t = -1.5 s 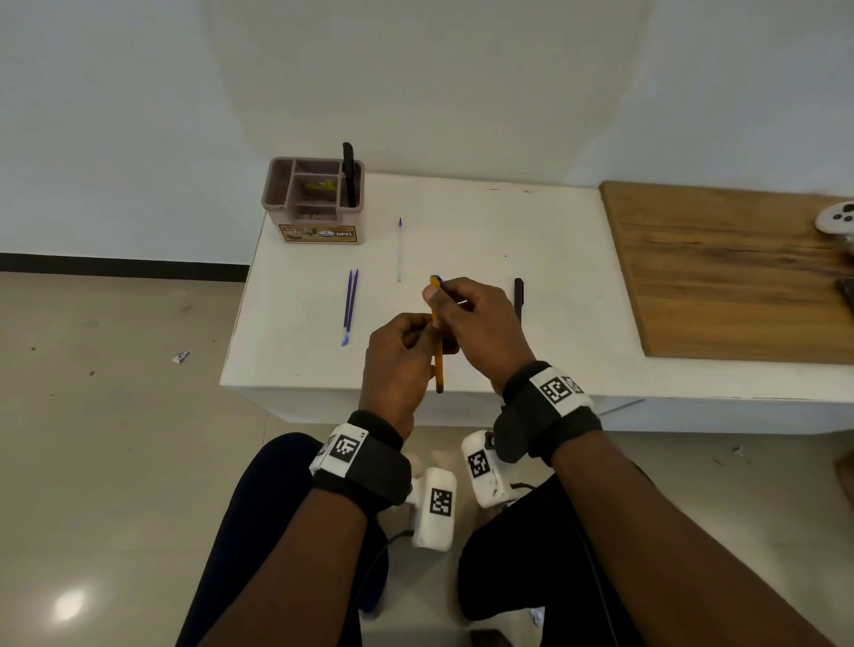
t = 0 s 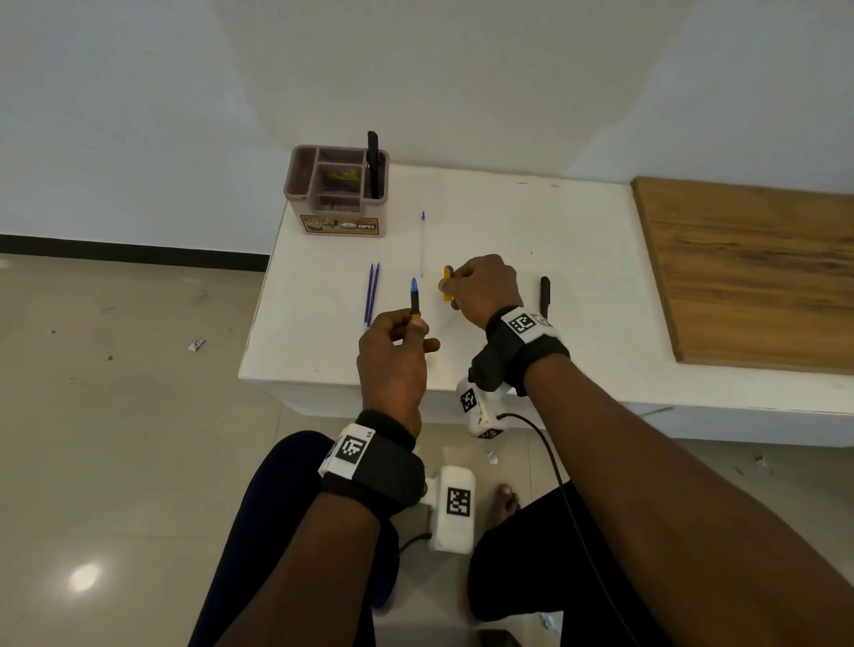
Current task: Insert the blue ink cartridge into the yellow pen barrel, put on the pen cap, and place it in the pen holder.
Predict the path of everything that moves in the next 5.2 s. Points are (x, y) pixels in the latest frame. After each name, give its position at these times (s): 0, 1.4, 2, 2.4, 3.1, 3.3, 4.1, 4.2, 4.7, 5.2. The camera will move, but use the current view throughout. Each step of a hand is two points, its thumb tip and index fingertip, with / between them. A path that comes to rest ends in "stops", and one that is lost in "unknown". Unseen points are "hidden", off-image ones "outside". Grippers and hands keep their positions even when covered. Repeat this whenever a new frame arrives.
yellow pen barrel: (416, 320) (457, 328) (455, 325) (457, 324) (456, 323) (456, 322) (455, 321) (454, 321) (450, 329) (444, 350)
yellow pen cap: (448, 282) (456, 304) stops
black pen grip with blue tip: (415, 296) (461, 295) (460, 292) (460, 303) (462, 293) (461, 292) (460, 288) (460, 287) (468, 261) (452, 271)
left hand: (415, 317)/(417, 309) (459, 323)/(460, 331) (457, 321)/(459, 322) (458, 321)/(460, 321) (459, 321)/(459, 322) (458, 321)/(458, 322) (456, 320)/(457, 320) (456, 319)/(458, 320) (452, 328)/(448, 319) (447, 323)/(439, 300)
right hand: (442, 278)/(451, 288) (444, 293)/(462, 305) (445, 282)/(464, 294) (454, 281)/(455, 288) (463, 291)/(463, 278) (456, 289)/(462, 280) (453, 291)/(458, 282) (451, 294)/(458, 285) (469, 265)/(472, 249) (451, 279)/(454, 264)

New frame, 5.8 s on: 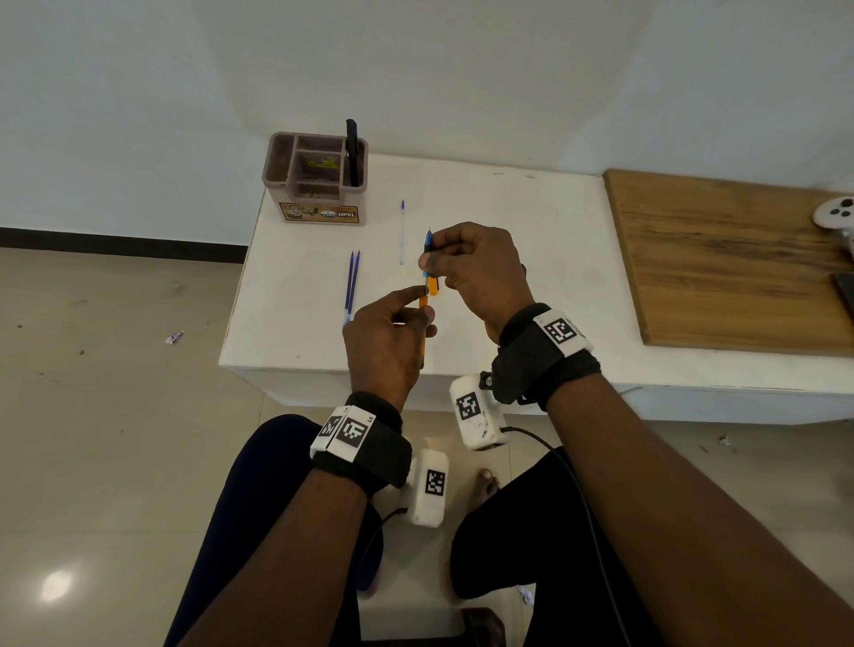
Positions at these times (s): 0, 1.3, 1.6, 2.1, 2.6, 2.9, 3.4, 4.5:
yellow pen barrel: (423, 330) hidden hidden (413, 346) (412, 349) (412, 346) (410, 349) (381, 293)
black pen grip with blue tip: (428, 251) (436, 227) (457, 213) (452, 287) (446, 293) (438, 299) stops
thin gray ink cartridge: (426, 284) (428, 283) (426, 274) (421, 266) (418, 267) (416, 264) (417, 250) (413, 237)
left hand: (422, 305)/(418, 285) (423, 305)/(427, 308) (422, 302)/(426, 304) (420, 295)/(416, 293) (418, 294)/(415, 294) (416, 294)/(413, 292) (415, 294)/(397, 289) (388, 300)/(376, 284)
right hand: (426, 259)/(430, 247) (435, 233)/(437, 222) (455, 217)/(458, 212) (446, 288)/(456, 289) (454, 288)/(464, 296) (433, 256)/(428, 267) (423, 250)/(417, 252) (406, 232)/(423, 230)

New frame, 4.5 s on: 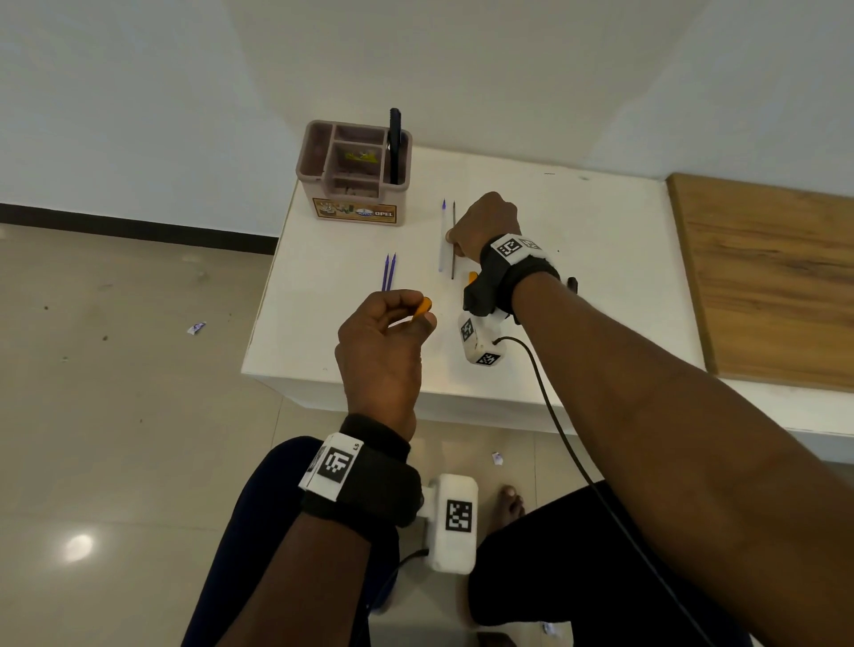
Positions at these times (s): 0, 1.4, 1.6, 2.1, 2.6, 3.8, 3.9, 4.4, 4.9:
yellow pen barrel: (423, 308) (350, 303) (364, 303) (454, 317) (472, 317) (459, 310) (456, 311) (458, 315) (471, 324)
black pen grip with blue tip: (490, 320) (490, 320) (490, 320) (490, 320) (490, 320) (490, 320) (490, 320) (486, 302) (523, 259)
blue ink cartridge: (391, 279) (401, 298) (414, 306) (482, 248) (503, 260) (474, 295) (474, 289) (476, 291) (492, 302)
left hand: (430, 316)/(418, 298) (358, 314)/(343, 298) (375, 316)/(362, 300) (455, 326)/(450, 310) (472, 321)/(469, 308) (460, 319)/(455, 303) (457, 320)/(453, 303) (458, 321)/(454, 306) (468, 333)/(467, 316)
right hand: (445, 234)/(463, 232) (398, 280)/(413, 268) (400, 280)/(424, 281) (482, 233)/(481, 237) (493, 254)/(496, 253) (489, 253)/(478, 279) (501, 257)/(490, 285) (478, 302)/(495, 298) (517, 255)/(513, 248)

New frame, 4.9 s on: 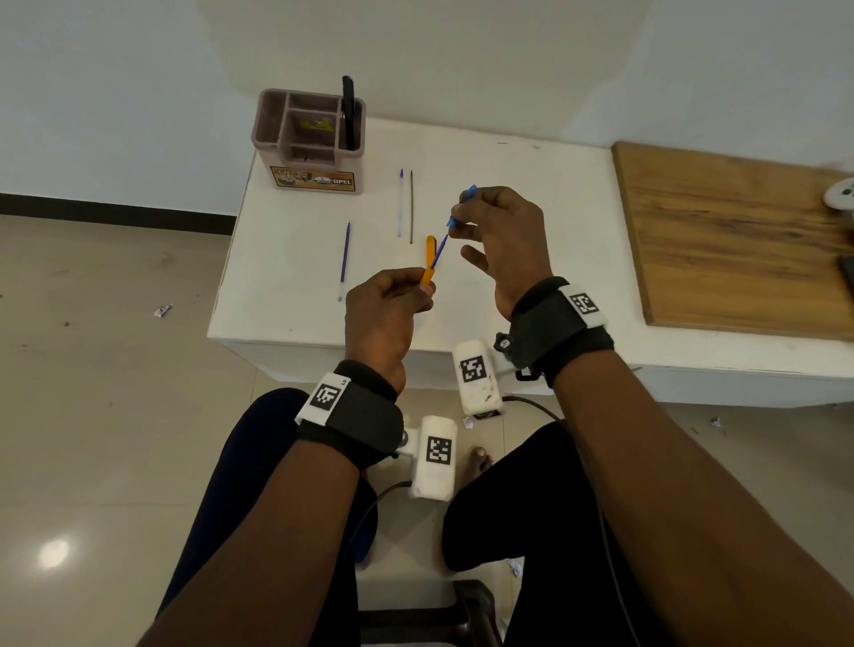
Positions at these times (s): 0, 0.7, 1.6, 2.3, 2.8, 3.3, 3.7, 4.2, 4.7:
black pen grip with blue tip: (462, 207) (445, 232) (442, 251) (441, 255) (438, 254) (439, 248) (434, 249) stops
right hand: (464, 211)/(460, 205) (443, 240)/(444, 236) (420, 242)/(448, 262) (433, 234)/(445, 252) (426, 228)/(447, 255) (432, 238)/(438, 245) (443, 229)/(432, 227) (430, 222)/(437, 238) (442, 225)/(441, 224)

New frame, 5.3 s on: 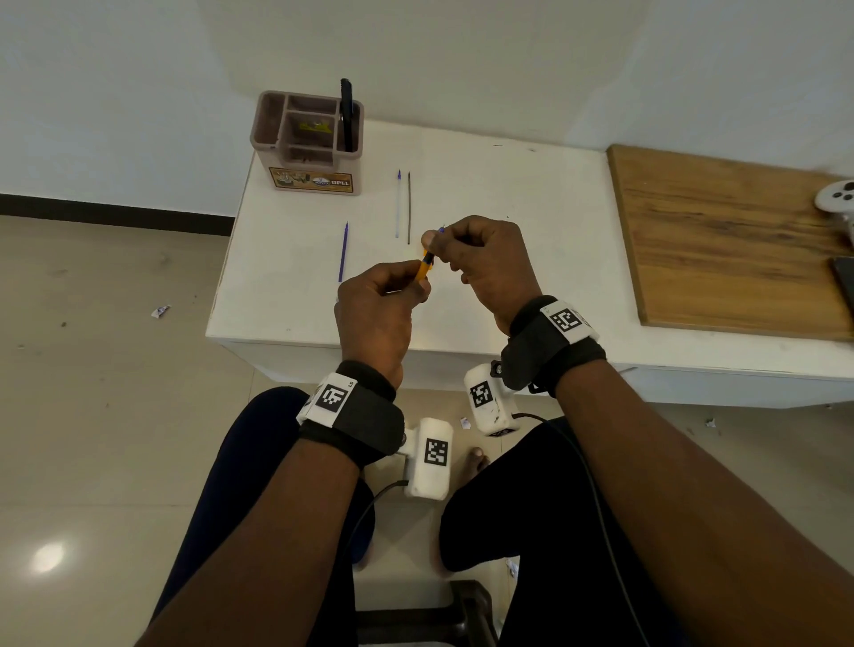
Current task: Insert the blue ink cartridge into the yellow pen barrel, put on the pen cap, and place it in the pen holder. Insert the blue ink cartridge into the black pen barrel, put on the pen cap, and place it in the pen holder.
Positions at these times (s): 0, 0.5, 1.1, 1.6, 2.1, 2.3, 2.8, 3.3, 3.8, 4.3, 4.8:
yellow pen barrel: (422, 272) (422, 273) (399, 268) (404, 273) (420, 281) (422, 281) (421, 275) (412, 263) (371, 115) (345, 128) (344, 132)
yellow pen cap: (426, 252) (426, 252) (426, 252) (424, 252) (443, 217) (441, 227) (431, 242) (418, 224) (394, 52) (348, 89) (347, 98)
black pen grip with blue tip: (432, 251) (430, 247) (404, 240) (410, 245) (429, 256) (430, 259) hidden hidden hidden hidden hidden
left hand: (422, 281)/(419, 263) (420, 280)/(419, 265) (402, 276)/(401, 262) (404, 280)/(402, 266) (419, 290)/(421, 275) (421, 288)/(421, 273) (415, 284)/(419, 269) (411, 264)/(411, 253) (382, 252)/(372, 243) (377, 277)/(382, 246) (373, 280)/(372, 246)
right hand: (435, 232)/(438, 248) (429, 239)/(427, 247) (450, 212)/(442, 243) (422, 255)/(436, 239) (444, 212)/(450, 194) (438, 223)/(442, 203) (427, 241)/(432, 224) (416, 244)/(422, 199) (391, 70)/(402, 30) (353, 101)/(348, 77) (366, 105)/(366, 77)

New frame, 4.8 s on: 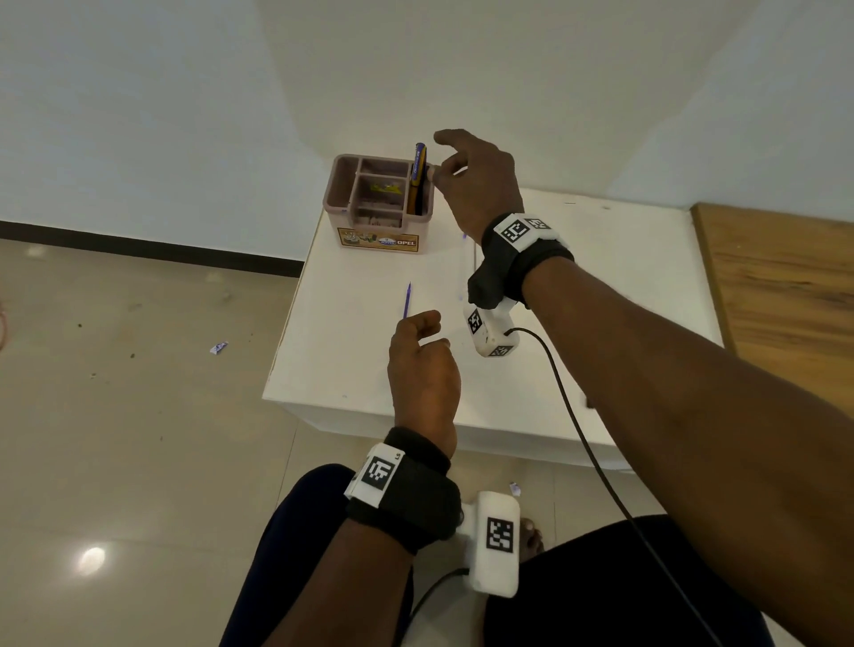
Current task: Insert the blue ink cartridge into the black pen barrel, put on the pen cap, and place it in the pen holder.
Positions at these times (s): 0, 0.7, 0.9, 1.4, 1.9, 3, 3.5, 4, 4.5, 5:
black pen barrel: (596, 369) (596, 369) (599, 379) (588, 372) (511, 383) (527, 405) (489, 347) (480, 343) (511, 365) (509, 356)
black pen cap: (598, 326) (598, 326) (600, 327) (589, 313) (502, 306) (529, 307) (545, 281) (504, 325) hidden hidden
left hand: (437, 351)/(438, 315) (490, 385)/(501, 361) (501, 383)/(511, 362) (497, 368)/(505, 353) (499, 346)/(503, 336) (520, 356)/(539, 338) (480, 352)/(486, 344) (475, 356)/(473, 342) (504, 372)/(499, 358) (494, 358)/(503, 346)
right hand: (440, 170)/(442, 142) (601, 346)/(613, 346) (580, 357)/(596, 372) (576, 353)/(572, 367) (506, 360)/(502, 359) (525, 306)/(505, 321) (540, 280)/(532, 288) (501, 323)/(513, 333) (495, 321)/(510, 335) (510, 316)/(498, 314)

